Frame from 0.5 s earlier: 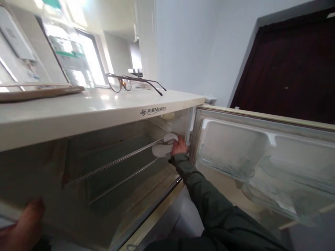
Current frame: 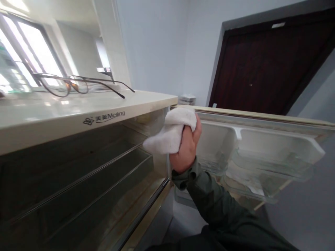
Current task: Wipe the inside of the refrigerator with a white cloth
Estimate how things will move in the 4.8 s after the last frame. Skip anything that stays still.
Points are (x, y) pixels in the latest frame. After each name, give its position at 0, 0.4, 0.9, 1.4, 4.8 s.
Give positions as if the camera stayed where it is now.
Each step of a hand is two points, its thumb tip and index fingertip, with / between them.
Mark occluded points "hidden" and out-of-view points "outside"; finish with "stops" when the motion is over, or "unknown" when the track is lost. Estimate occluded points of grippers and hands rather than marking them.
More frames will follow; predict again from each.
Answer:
white cloth: (171, 131) (170, 147) (192, 155) (207, 161) hidden
right hand: (171, 135)/(179, 117) (181, 154)/(174, 145) (193, 156)/(191, 156) unknown

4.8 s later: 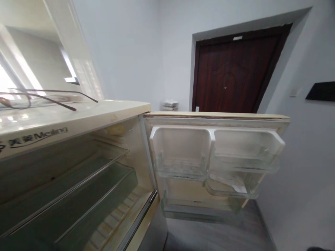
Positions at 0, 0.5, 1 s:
white cloth: hidden (212, 187) (174, 167)

